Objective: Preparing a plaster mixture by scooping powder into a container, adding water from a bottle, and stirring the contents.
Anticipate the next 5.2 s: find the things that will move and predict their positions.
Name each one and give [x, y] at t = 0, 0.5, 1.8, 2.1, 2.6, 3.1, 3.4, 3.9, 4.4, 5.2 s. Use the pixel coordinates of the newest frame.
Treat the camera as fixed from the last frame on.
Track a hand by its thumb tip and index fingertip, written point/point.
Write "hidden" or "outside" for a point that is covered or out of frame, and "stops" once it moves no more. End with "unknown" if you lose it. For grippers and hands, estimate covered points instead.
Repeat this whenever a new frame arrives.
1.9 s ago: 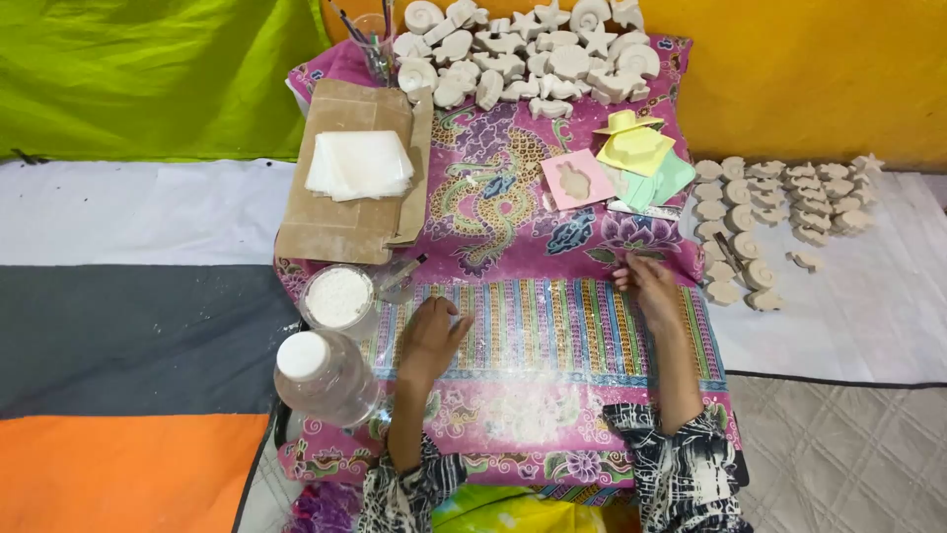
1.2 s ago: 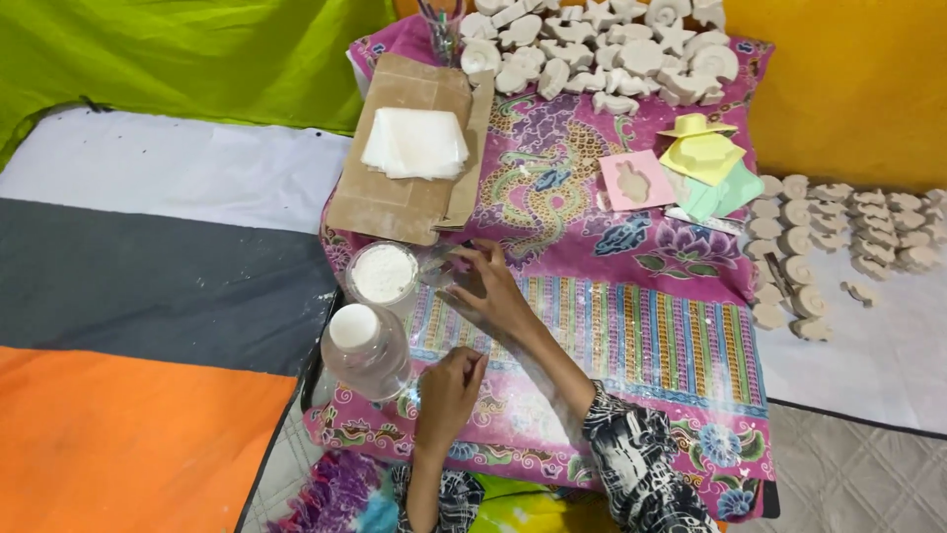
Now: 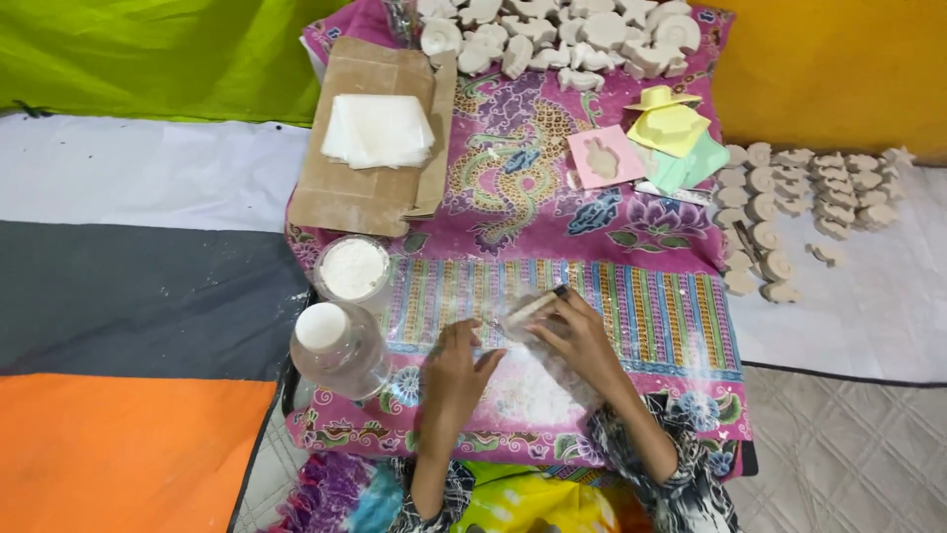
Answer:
small clear plastic cup: [518, 317] [550, 329] [544, 321] stops
stirring stick with black tip: [534, 305] [571, 321] [594, 319] [587, 326] [581, 321] stops
clear jar of plaster powder: [355, 272] [355, 272] [355, 272] [355, 272] [355, 272] [355, 272] [358, 268] [381, 269] [454, 289] [482, 309]
left hand: [500, 347]/[478, 329] [554, 354]/[530, 307] [548, 347]/[527, 305] [549, 349]/[526, 308] [503, 366]/[492, 358] [397, 354]/[294, 376] [398, 352]/[314, 349] [399, 354]/[314, 351] [483, 387]/[457, 364] [511, 341]/[470, 288]
right hand: [531, 328]/[541, 321] [570, 347]/[600, 329] [609, 346]/[624, 336] [598, 354]/[609, 346] [567, 344]/[570, 346] [373, 316]/[392, 246] [354, 304]/[368, 232] [366, 301]/[393, 238] [443, 324]/[469, 256] [504, 354]/[516, 255]

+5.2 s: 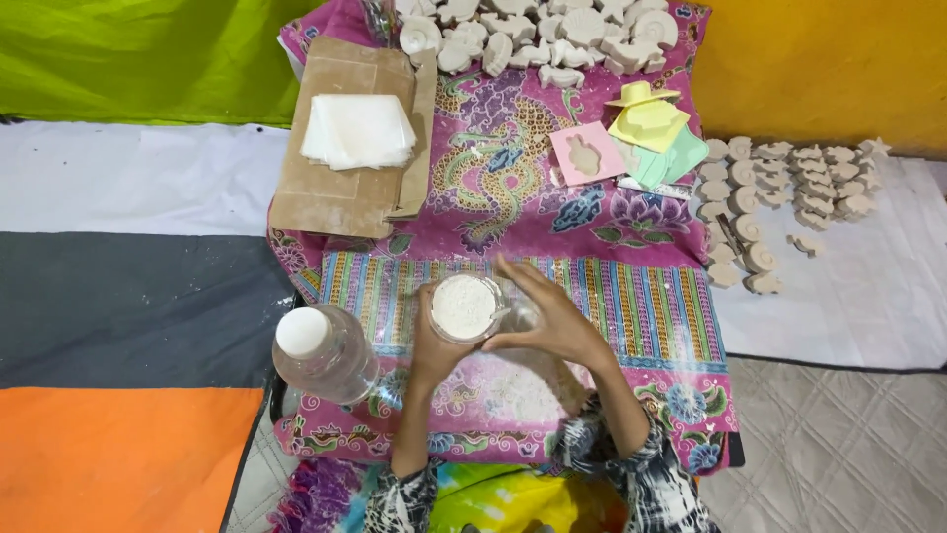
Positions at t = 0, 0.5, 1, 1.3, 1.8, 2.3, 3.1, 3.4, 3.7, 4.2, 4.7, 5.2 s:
clear plastic spoon: hidden hidden hidden hidden hidden hidden [470, 287] [470, 286] [478, 286] [490, 297] [499, 316] [505, 317]
left hand: [494, 339]/[451, 288] [506, 332]/[451, 282] stops
right hand: [485, 353]/[495, 253] [501, 311]/[498, 298] [496, 307]/[491, 293] [493, 303]/[486, 287] [490, 304]/[490, 294] [490, 306]/[485, 296] [476, 288]/[474, 281] [477, 287]/[470, 277] [488, 284]/[482, 274] [505, 297]/[499, 290] [520, 321]/[516, 325] [531, 330]/[529, 334]

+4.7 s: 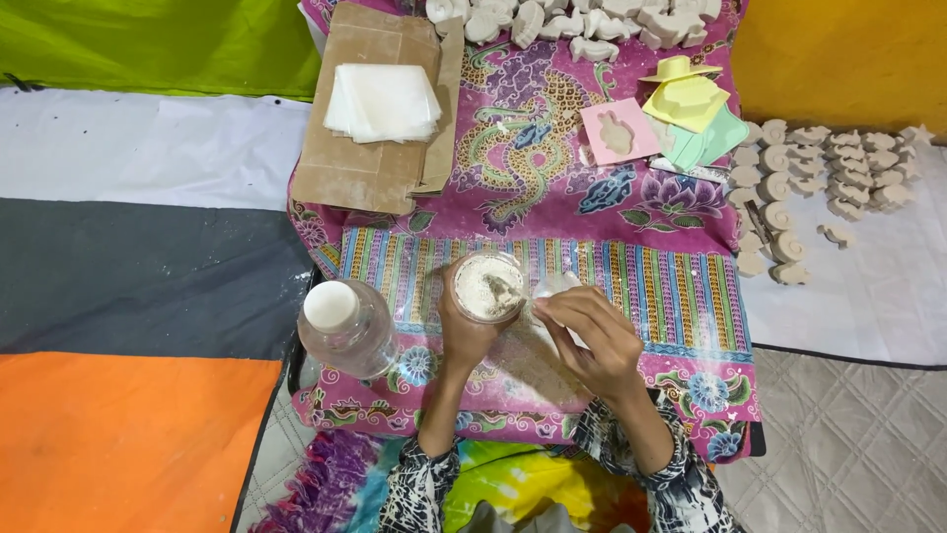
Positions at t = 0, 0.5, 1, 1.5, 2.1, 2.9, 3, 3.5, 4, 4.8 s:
clear plastic spoon: [521, 299] [527, 300] [553, 272] [607, 296] [578, 310] [571, 308] [568, 308] [571, 309] [588, 298] [524, 291]
right hand: [542, 305]/[539, 309] [553, 314]/[550, 319] [605, 270]/[607, 261] [655, 299]/[658, 291] [593, 318]/[586, 318] [590, 316]/[574, 312] [586, 316]/[570, 314] [587, 316]/[572, 313] [620, 296]/[611, 290] [538, 288]/[533, 284]

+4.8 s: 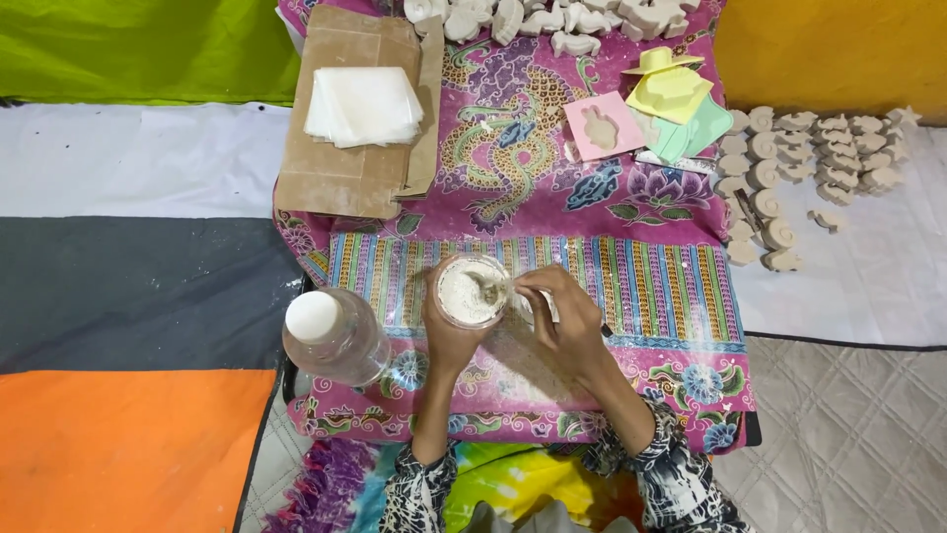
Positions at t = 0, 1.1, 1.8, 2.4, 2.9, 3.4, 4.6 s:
clear jar of plaster powder: [472, 290] [483, 278] stops
clear plastic spoon: [511, 289] [525, 258] [525, 257] [533, 254] [577, 262] [584, 284] [556, 302]
left hand: [507, 308]/[452, 256] [518, 300]/[473, 246] stops
right hand: [524, 285]/[519, 282] [545, 244]/[545, 242] [563, 238]/[565, 238] [575, 233]/[574, 230] [631, 242]/[628, 235] [625, 270]/[622, 263] [575, 311]/[561, 307]

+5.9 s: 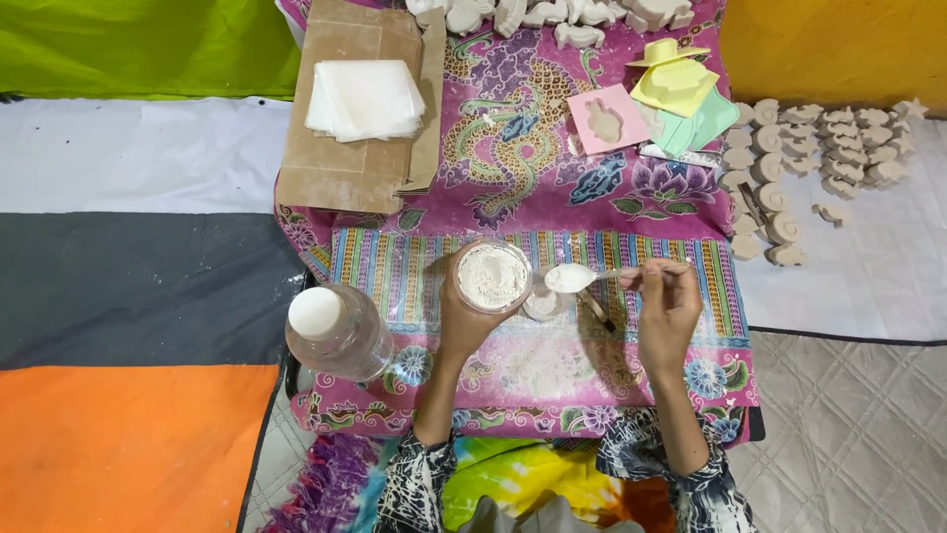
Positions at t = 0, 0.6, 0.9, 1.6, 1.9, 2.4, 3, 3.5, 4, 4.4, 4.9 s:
clear plastic spoon: [602, 275] [536, 273] [533, 278] [537, 266] [538, 263] [540, 263] [544, 259] [602, 259] [588, 280] [569, 300] [564, 298]
right hand: [652, 264]/[644, 260] [563, 281]/[561, 283] [549, 283]/[544, 281] [559, 253]/[559, 248] [576, 247]/[574, 242] [580, 244]/[579, 240] [590, 239]/[587, 231] [657, 244]/[653, 237] [627, 264]/[623, 259] [586, 317]/[578, 315] [584, 305]/[575, 301]

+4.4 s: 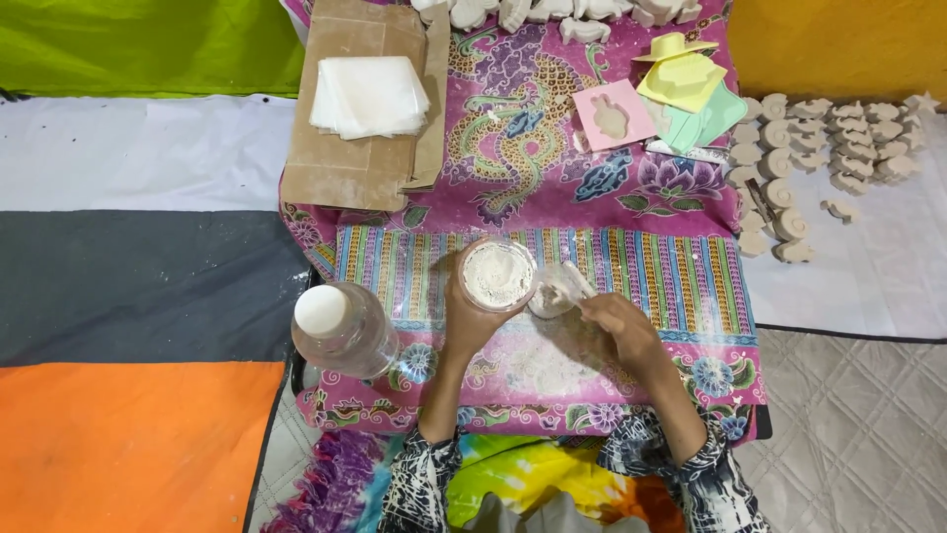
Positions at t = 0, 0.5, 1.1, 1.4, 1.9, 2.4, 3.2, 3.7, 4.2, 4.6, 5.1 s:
clear plastic spoon: [573, 296] [568, 295] [562, 295] [563, 293] [568, 293] [586, 280] [528, 275] [521, 273] [535, 256] [537, 256] [540, 250]
right hand: [590, 314]/[582, 311] [588, 302]/[579, 297] [579, 303]/[567, 301] [578, 300]/[566, 296] [579, 296]/[568, 297] [623, 277]/[615, 276] [546, 281]/[540, 284] [544, 268]/[534, 265] [556, 242]/[558, 235] [571, 237]/[571, 233] [581, 231]/[581, 222]

